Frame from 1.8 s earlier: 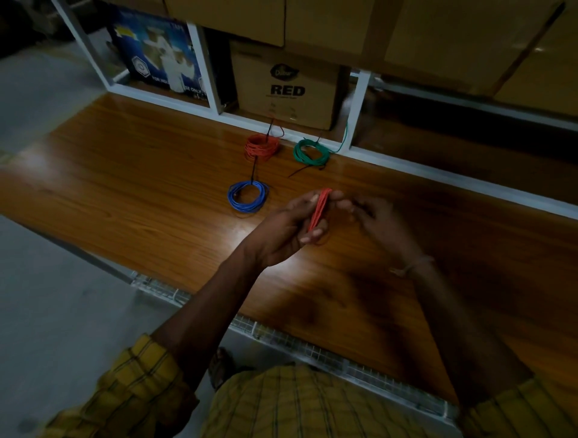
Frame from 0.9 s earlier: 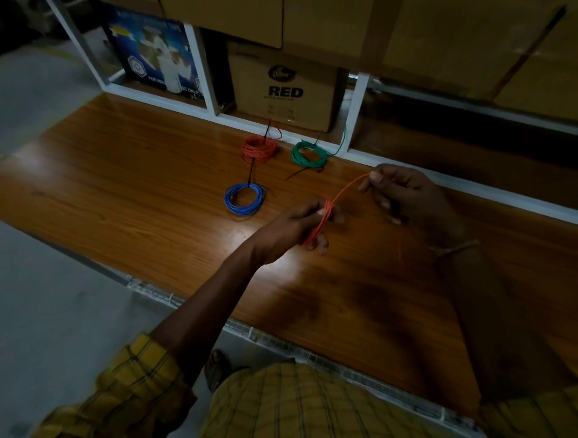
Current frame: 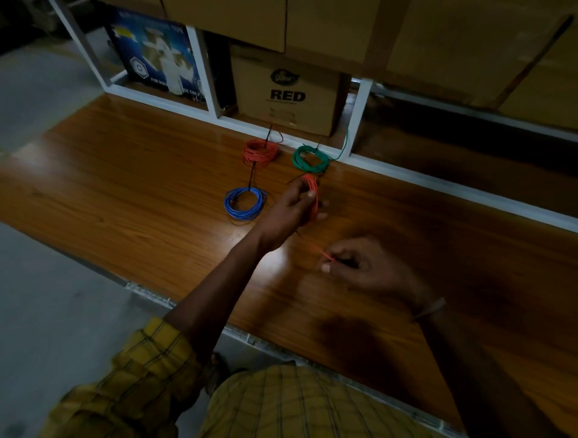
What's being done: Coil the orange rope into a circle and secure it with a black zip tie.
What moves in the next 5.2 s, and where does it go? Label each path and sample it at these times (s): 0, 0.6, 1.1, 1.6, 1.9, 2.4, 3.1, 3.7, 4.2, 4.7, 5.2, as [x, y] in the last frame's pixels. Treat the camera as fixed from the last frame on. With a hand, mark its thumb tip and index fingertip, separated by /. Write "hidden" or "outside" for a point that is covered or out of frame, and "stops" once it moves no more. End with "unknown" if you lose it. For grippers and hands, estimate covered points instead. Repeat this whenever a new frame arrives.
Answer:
orange rope: [312, 196] [329, 225] [310, 197] [323, 218] [316, 216] [309, 203] [327, 230] [306, 194] [332, 225] [317, 188] [309, 198]
left hand: [312, 195]/[317, 184] [330, 216]/[350, 215] [306, 188]/[316, 179] [324, 215]/[335, 214] [316, 209]/[339, 208] [299, 181]/[320, 185] [308, 199]/[349, 224] [281, 163]/[315, 172] [319, 195]/[352, 224] [287, 159]/[347, 179] [325, 192]/[325, 222]
right hand: [322, 263]/[321, 269] [358, 196]/[354, 200] [314, 276]/[323, 288] [372, 189]/[366, 197] [354, 200]/[349, 203] [318, 285]/[312, 274] [362, 200]/[363, 204] [319, 281]/[307, 269] [365, 204]/[364, 203] [346, 234]/[340, 232] [355, 232]/[351, 238]

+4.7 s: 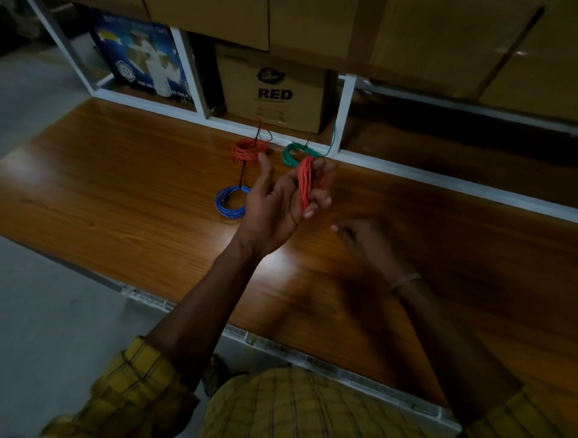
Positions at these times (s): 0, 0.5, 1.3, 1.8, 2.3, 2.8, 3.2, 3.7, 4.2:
orange rope: [305, 183] [297, 193] [300, 175] [323, 180] [322, 189] [302, 193] [300, 210] [300, 219] [288, 211]
left hand: [273, 155]/[333, 173] [312, 187]/[314, 217] [293, 158]/[316, 159] [329, 172]/[321, 190] [326, 165]/[319, 186] [301, 161]/[304, 182] [301, 177]/[299, 199] [292, 174]/[292, 193] [281, 187]/[276, 193]
right hand: [335, 228]/[330, 226] [343, 224]/[339, 230] [321, 232]/[315, 232] [318, 202]/[324, 197] [332, 186]/[342, 187] [320, 199]/[339, 171] [315, 212]/[325, 187] [314, 214]/[314, 193] [302, 203]/[300, 185]

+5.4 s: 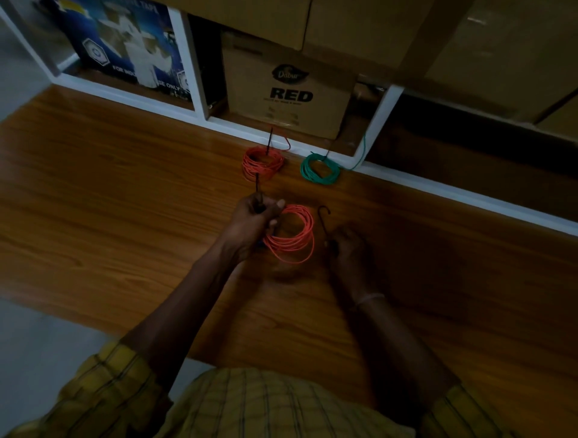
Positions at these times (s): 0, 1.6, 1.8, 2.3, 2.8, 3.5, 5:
orange rope: [290, 230] [342, 242] [341, 246] [352, 256] [360, 259] [382, 265] [392, 259]
black zip tie: [322, 221] hidden hidden [378, 215] [382, 210] [388, 224] [400, 241]
left hand: [282, 205]/[278, 211] [324, 217]/[332, 218] [328, 218]/[333, 220] [348, 222]/[346, 221] [356, 222]/[353, 224] [376, 228]/[372, 225] [390, 230]/[393, 229]
right hand: [330, 242]/[329, 244] [368, 234]/[356, 224] [362, 230]/[358, 219] [370, 226]/[382, 207] [387, 222]/[377, 223] [409, 232]/[406, 232] [406, 235]/[407, 237]

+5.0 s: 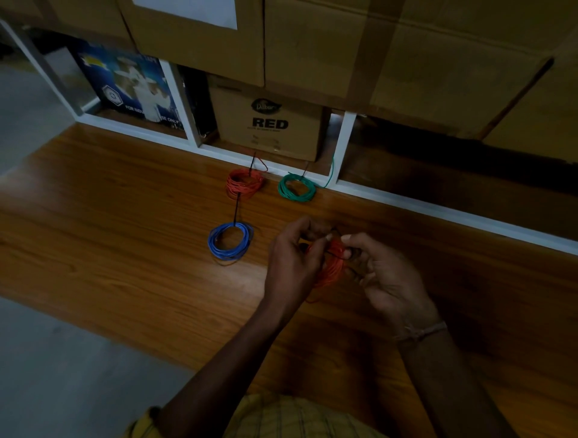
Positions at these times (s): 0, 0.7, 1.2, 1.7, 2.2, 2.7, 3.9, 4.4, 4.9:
orange rope: [328, 262] [331, 259] [334, 257] [331, 257] [329, 263] [327, 271] [317, 261] [316, 234] [310, 228]
black zip tie: [336, 246] [337, 247] [340, 248] [342, 241] [342, 245] [336, 229] [326, 220] [313, 207] [307, 205]
left hand: [326, 236]/[328, 235] [328, 237]/[330, 236] [331, 237]/[333, 233] [329, 233]/[331, 228] [332, 236]/[332, 233] [321, 241]/[321, 242] [311, 235]/[309, 243] [294, 211]/[299, 218] [256, 250]/[246, 233]
right hand: [341, 240]/[341, 241] [343, 238]/[341, 239] [345, 241]/[347, 243] [356, 230]/[345, 234] [341, 223]/[338, 224] [353, 198]/[346, 204] [338, 194]/[334, 197] [326, 224]/[333, 220] [310, 239]/[317, 218]

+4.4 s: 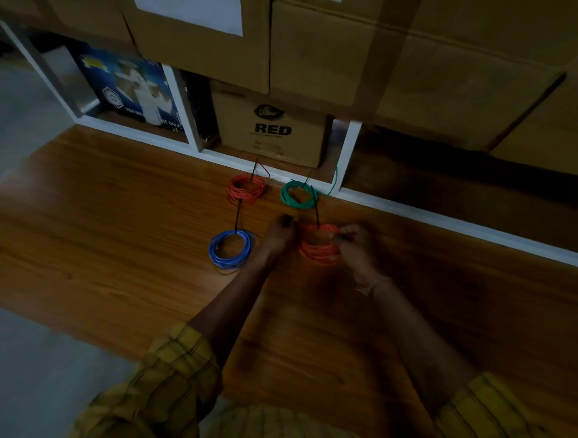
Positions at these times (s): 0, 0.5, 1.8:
orange rope: [320, 244] [313, 238] [290, 232]
black zip tie: [317, 216] [311, 214] [296, 206]
blue rope coil: [230, 248] [224, 244] [238, 236]
left hand: [297, 220]/[302, 227] [257, 260]/[247, 241] [267, 231]/[262, 203]
right hand: [330, 234]/[337, 229] [313, 248]/[320, 228] [282, 234]/[296, 213]

